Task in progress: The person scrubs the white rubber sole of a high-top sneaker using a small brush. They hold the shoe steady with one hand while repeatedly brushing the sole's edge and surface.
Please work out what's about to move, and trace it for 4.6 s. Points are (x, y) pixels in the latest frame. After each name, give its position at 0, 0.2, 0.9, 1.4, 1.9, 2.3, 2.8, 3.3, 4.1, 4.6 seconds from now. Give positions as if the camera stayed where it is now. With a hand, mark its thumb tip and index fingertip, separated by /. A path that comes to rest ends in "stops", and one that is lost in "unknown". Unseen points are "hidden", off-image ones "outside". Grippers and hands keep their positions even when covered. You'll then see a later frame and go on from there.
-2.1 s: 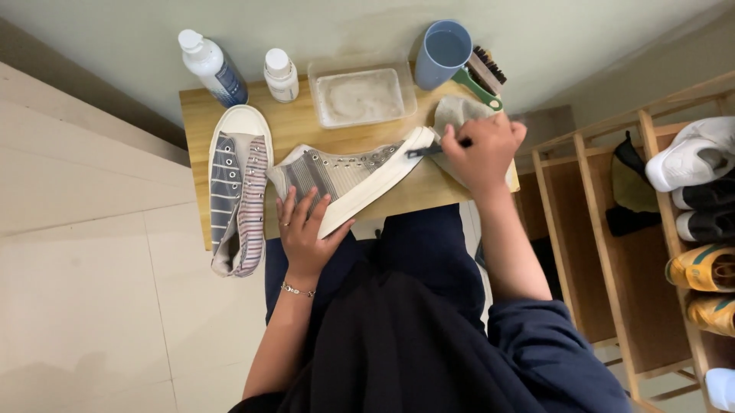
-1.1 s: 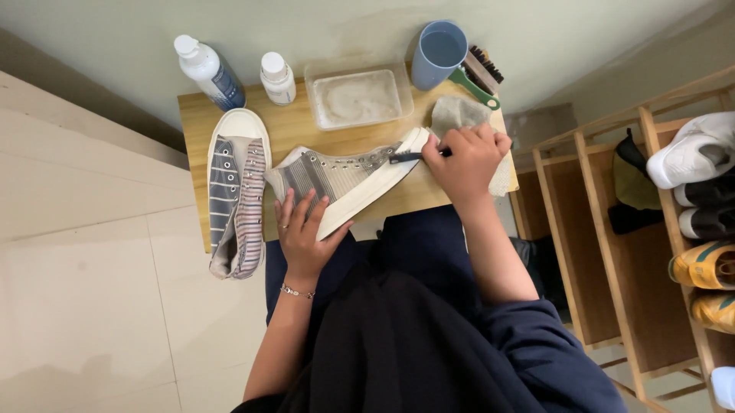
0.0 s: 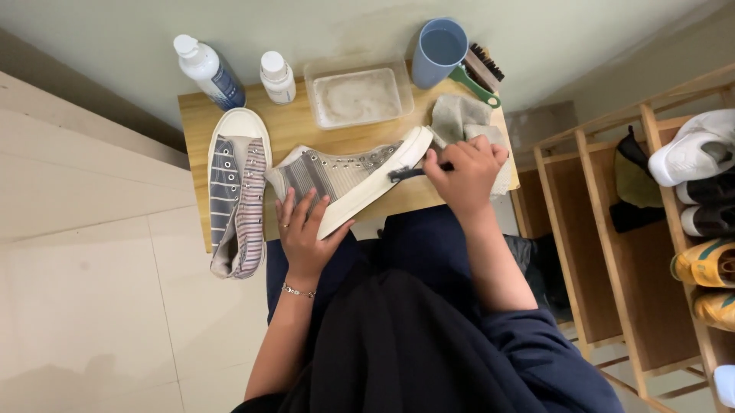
dark toothbrush: (421, 171) (434, 153) (410, 163) (395, 171) (402, 176) (408, 168) (389, 176) (398, 176) (435, 162) (431, 162)
right hand: (430, 151)/(444, 168) (450, 134)/(459, 152) (420, 142)/(433, 158) (405, 153)/(418, 167) (410, 156)/(423, 170) (418, 148)/(430, 164) (395, 157)/(412, 171) (408, 155)/(422, 171) (443, 178)/(441, 166) (445, 173)/(438, 166)

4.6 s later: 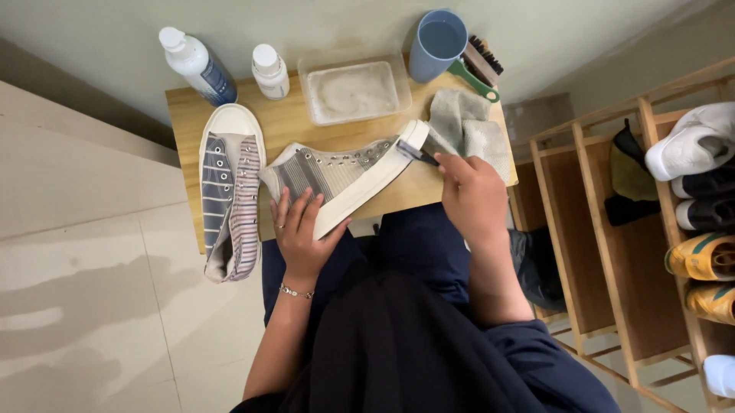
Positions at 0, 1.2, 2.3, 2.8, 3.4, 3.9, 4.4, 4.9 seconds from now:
dark toothbrush: (430, 159) (433, 160) (432, 155) (419, 154) (418, 158) (418, 165) (417, 174) (415, 164)
right hand: (444, 170)/(437, 164) (452, 168)/(447, 169) (441, 163)/(439, 161) (432, 162)/(427, 157) (433, 170)/(428, 166) (432, 174)/(431, 175) (431, 183)/(427, 178) (427, 177)/(426, 173)

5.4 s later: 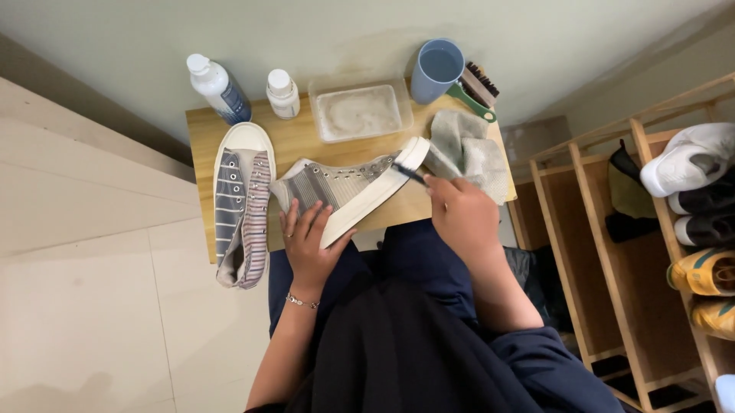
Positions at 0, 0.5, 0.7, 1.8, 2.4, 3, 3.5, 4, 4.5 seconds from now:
dark toothbrush: (420, 179) (435, 167) (437, 176) (434, 162) (429, 167) (428, 154) (424, 160) (426, 162) (419, 171)
right hand: (431, 191)/(429, 185) (448, 170)/(439, 167) (449, 180)/(443, 177) (444, 166)/(442, 166) (443, 165)/(439, 167) (439, 157)/(437, 159) (438, 164)/(434, 164) (439, 166)/(435, 167) (431, 173)/(429, 174)

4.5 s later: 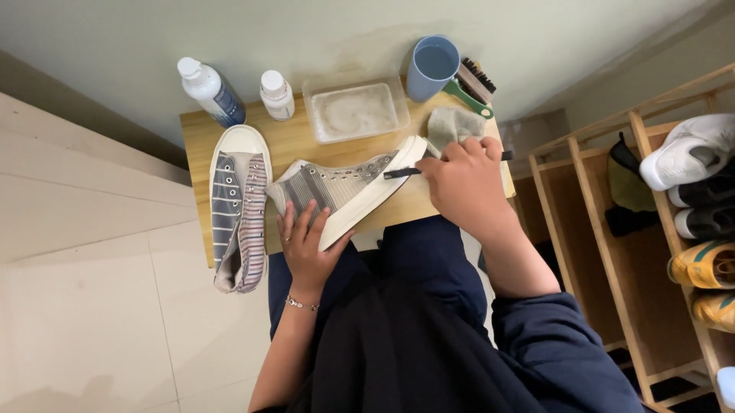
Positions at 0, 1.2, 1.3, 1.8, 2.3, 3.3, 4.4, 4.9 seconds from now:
dark toothbrush: (417, 170) (441, 176) (445, 169) (443, 172) (448, 173) (436, 173) (429, 162) (422, 162)
right hand: (429, 171)/(427, 172) (451, 181)/(446, 175) (458, 174)/(452, 168) (451, 180)/(445, 172) (458, 176)/(452, 171) (443, 181)/(441, 174) (436, 168)/(436, 163) (432, 167)/(430, 163)

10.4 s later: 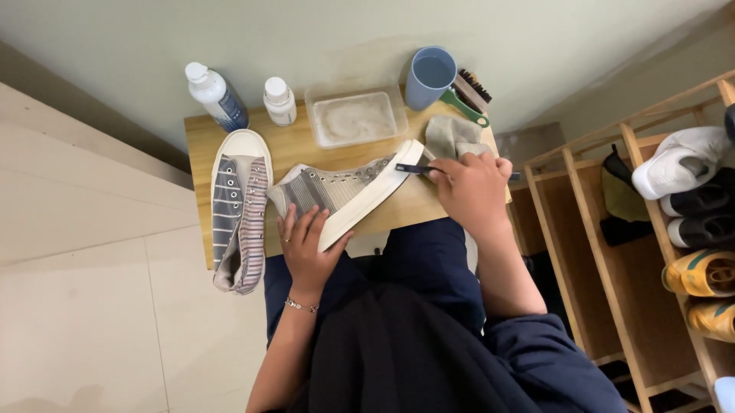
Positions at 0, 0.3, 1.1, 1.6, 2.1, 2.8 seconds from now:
dark toothbrush: (431, 170) (427, 170) (425, 165) (422, 169) (419, 170) (435, 146)
right hand: (437, 174)/(436, 168) (432, 174)/(431, 169) (428, 171)/(428, 164) (425, 175)/(425, 170) (424, 176)/(424, 172) (453, 156)/(439, 140)

